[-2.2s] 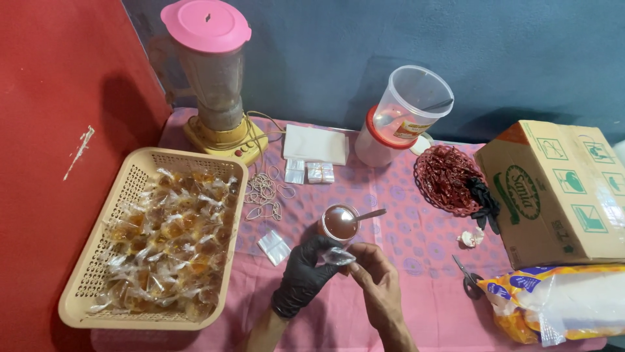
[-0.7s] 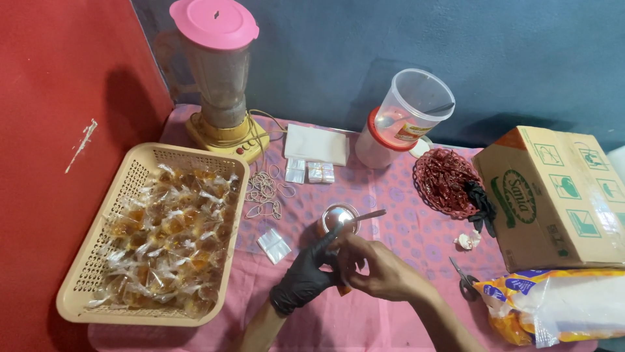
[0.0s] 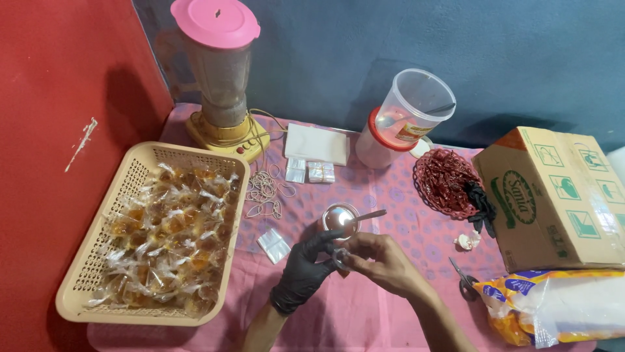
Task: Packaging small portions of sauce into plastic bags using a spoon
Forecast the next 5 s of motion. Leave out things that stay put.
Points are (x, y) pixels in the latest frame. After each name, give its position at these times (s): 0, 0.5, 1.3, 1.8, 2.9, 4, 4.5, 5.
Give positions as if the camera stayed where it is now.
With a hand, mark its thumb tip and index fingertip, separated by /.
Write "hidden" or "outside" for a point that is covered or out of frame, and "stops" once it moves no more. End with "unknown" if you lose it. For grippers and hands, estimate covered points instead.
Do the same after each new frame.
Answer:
small plastic bag of amber sauce: (341, 261) (338, 259) (332, 246) (333, 246) hidden (336, 272) (334, 269) (342, 249)
left hand: (347, 259)/(343, 233) (348, 262)/(344, 231) (337, 252)/(329, 223) (339, 249)/(329, 222) (332, 263)/(334, 263) (336, 267)/(338, 271) (339, 264)/(335, 266) (341, 259)/(343, 239)
right hand: (340, 257)/(342, 261) (342, 253)/(336, 235) (340, 255)/(345, 262) (343, 252)/(343, 251) (337, 260)/(344, 269) (340, 265)/(332, 267) (340, 261)/(332, 260) (352, 248)/(346, 249)

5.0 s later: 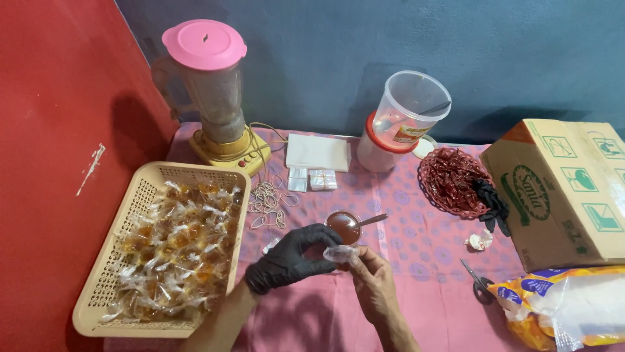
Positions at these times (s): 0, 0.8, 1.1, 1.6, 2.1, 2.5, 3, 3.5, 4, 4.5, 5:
small plastic bag of amber sauce: (340, 257) (339, 255) (341, 267) (341, 266) (345, 253) (344, 251) (341, 243) (341, 245) (341, 248) (341, 245) (334, 247)
left hand: (338, 268)/(339, 247) (343, 251)/(339, 254) (346, 259)/(344, 262) (344, 260)/(338, 266) (340, 258)/(339, 247) (351, 252)/(342, 253) (349, 249)/(325, 259) (350, 254)/(329, 256) (349, 255)/(329, 264) (347, 252)/(320, 260) (344, 251)/(333, 240)
right hand: (351, 256)/(346, 257) (352, 248)/(350, 238) (349, 261)/(334, 243) (350, 256)/(342, 251) (351, 243)/(347, 241) (348, 249)/(348, 236) (361, 235)/(361, 227) (363, 235)/(364, 234) (341, 241)/(344, 239) (352, 251)/(353, 252) (355, 238)/(348, 237)

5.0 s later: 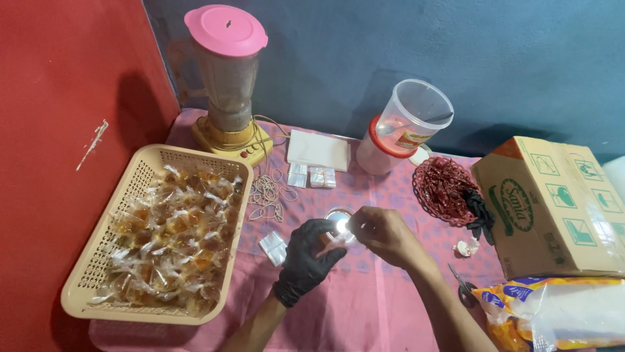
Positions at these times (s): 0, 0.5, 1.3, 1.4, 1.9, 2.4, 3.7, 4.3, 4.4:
small plastic bag of amber sauce: (337, 242) (337, 248) (335, 248) (335, 248) (336, 230) (343, 226) (346, 218) (335, 243) (332, 244)
left hand: (346, 246)/(336, 235) (339, 234)/(335, 234) (340, 237)/(347, 245) (346, 236)/(349, 246) (335, 210)/(336, 225) (349, 205)/(361, 205) (350, 200)/(361, 196) (350, 222)/(351, 236) (352, 227)/(348, 243)
right hand: (358, 234)/(351, 232) (339, 246)/(335, 232) (358, 209)/(345, 219) (360, 207)/(348, 216) (368, 213)/(365, 200) (342, 229)/(349, 216) (336, 222)/(364, 204) (363, 235)/(338, 221) (349, 234)/(341, 226)

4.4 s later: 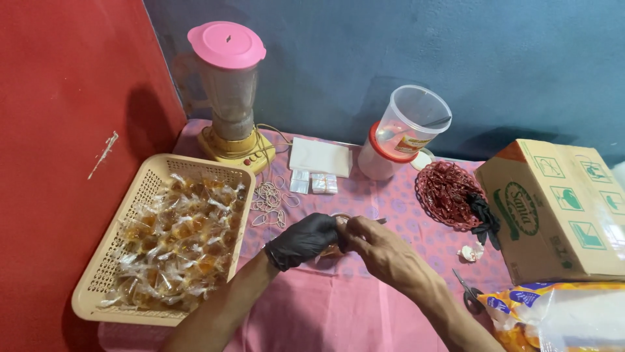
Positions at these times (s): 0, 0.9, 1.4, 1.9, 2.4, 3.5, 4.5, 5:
small plastic bag of amber sauce: (332, 249) (345, 251) (348, 257) (329, 273) (334, 267) (338, 235) (338, 270) (332, 281)
left hand: (351, 232)/(348, 248) (346, 248)/(342, 252) (345, 254)/(336, 261) (341, 256)/(341, 257) (337, 262)/(332, 269) (330, 231)/(330, 233) (337, 252)/(337, 251) (338, 268)/(335, 266)
right hand: (349, 239)/(341, 232) (362, 250)/(359, 276) (370, 257)/(361, 262) (361, 262)/(336, 247) (359, 268)/(353, 269) (336, 246)/(334, 251) (342, 254)/(344, 256) (342, 263)/(343, 266)

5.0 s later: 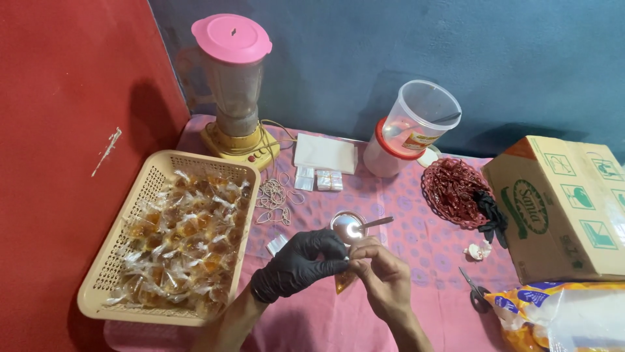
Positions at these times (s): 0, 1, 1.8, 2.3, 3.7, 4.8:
small plastic bag of amber sauce: (343, 279) (338, 270) (338, 260) (339, 267) (303, 230) hidden
left hand: (349, 265)/(345, 263) (348, 259)/(348, 257) (338, 248)/(343, 245) (343, 259)/(342, 253) (295, 230)/(287, 215) (270, 230)/(264, 221)
right hand: (353, 260)/(353, 263) (345, 263)/(356, 231) (345, 254)/(361, 229) (349, 250)/(344, 252) (316, 231)/(312, 228) (286, 238)/(284, 235)

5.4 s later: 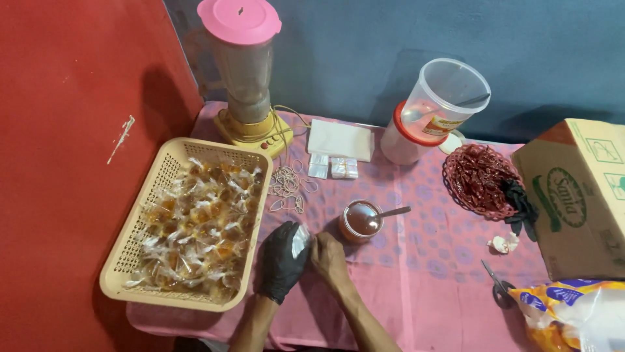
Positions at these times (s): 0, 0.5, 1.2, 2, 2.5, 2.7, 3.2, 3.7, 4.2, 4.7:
empty clear plastic bag: hidden hidden (333, 268) (358, 281) (371, 260) (396, 256) stops
empty clear plastic bag: hidden hidden hidden (343, 268) (322, 266) (323, 267) (340, 263) (343, 269) (339, 274) (341, 279)
left hand: (305, 243)/(296, 225) (309, 246)/(312, 233) (310, 252)/(311, 246) (345, 273)/(341, 255) (322, 277)/(322, 257) (320, 276)/(321, 255) (335, 270)/(336, 251) (352, 271)/(350, 262) (331, 269)/(333, 269) (341, 280)/(337, 268)
right hand: (313, 237)/(317, 249) (311, 236)/(317, 244) (353, 259)/(348, 261) (370, 272)/(354, 269) (390, 265)/(380, 265) (412, 270)/(423, 265) (358, 265)/(353, 265) (345, 272)/(344, 269) (345, 276)/(348, 280) (345, 277)/(337, 275)

